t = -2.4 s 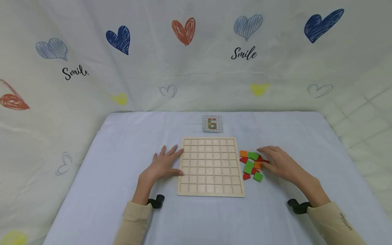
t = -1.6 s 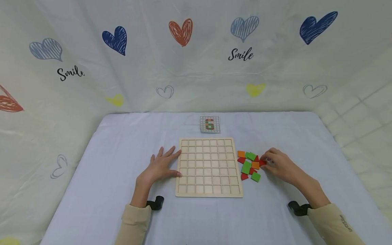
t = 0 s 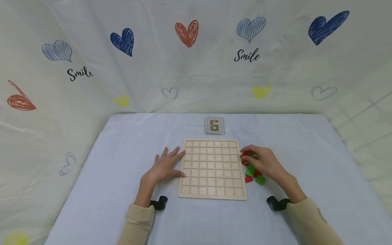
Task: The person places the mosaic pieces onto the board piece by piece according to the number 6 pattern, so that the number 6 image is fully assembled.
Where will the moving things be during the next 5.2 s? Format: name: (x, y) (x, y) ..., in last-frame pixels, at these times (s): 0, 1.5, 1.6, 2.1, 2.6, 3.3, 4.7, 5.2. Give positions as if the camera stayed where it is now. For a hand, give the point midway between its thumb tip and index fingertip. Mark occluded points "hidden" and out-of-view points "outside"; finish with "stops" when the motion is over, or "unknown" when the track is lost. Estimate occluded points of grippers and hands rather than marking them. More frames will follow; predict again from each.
red quarter-circle tile: (244, 154) (219, 148) (219, 148) stops
right hand: (247, 156) (222, 149) (221, 149) (222, 149) (225, 148) (247, 152) (247, 156) (249, 154)

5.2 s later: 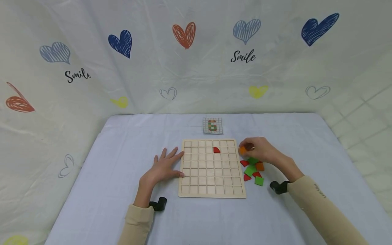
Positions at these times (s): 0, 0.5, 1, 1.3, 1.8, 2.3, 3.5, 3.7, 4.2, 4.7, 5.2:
orange square tile: (243, 150) (234, 149) (224, 148) (219, 147) (213, 148) (209, 149) stops
right hand: (247, 152) (239, 150) (230, 150) (224, 149) (219, 150) (214, 150) (226, 150) (232, 151) (243, 154) (248, 162) (249, 165)

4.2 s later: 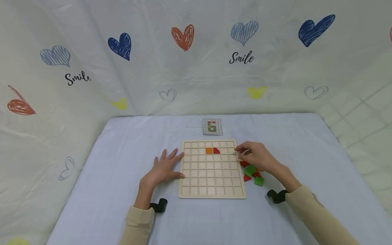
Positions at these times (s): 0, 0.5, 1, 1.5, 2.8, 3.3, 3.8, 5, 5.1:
red quarter-circle tile: (244, 163) (244, 163) (243, 163) (243, 162) (233, 152) (222, 149) (213, 146) (202, 150) (201, 150)
right hand: (242, 154) (248, 162) (248, 165) (247, 164) (236, 154) (226, 151) (217, 149) (205, 151) (205, 151)

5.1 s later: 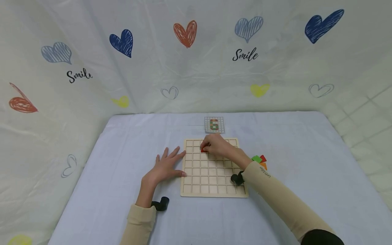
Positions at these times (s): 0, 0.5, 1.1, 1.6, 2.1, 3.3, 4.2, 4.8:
right hand: (207, 150) (207, 149) (213, 147) (223, 149) (232, 151) (261, 161) (259, 159) (255, 156)

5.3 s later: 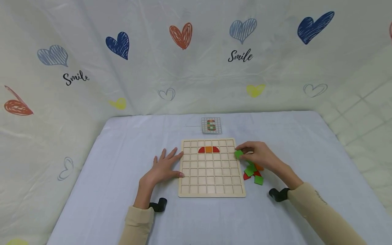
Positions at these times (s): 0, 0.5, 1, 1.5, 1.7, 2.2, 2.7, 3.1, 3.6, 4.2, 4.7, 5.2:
green square tile: (238, 154) (228, 154) (219, 155) (212, 155) (209, 154) (203, 156) stops
right hand: (243, 155) (232, 155) (223, 156) (217, 157) (214, 156) (207, 157) (207, 157) (209, 157) (217, 157) (229, 158) (241, 161) (253, 164)

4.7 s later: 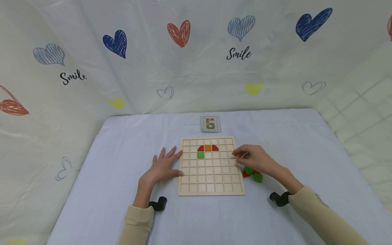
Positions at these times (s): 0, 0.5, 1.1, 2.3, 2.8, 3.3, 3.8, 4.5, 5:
orange square tile: hidden hidden (258, 164) (259, 164) (255, 161) (246, 160) (235, 158) (219, 158) (209, 159)
right hand: (240, 159) (253, 162) (264, 161) (262, 166) (260, 163) (252, 162) (239, 161) (225, 160) (215, 161)

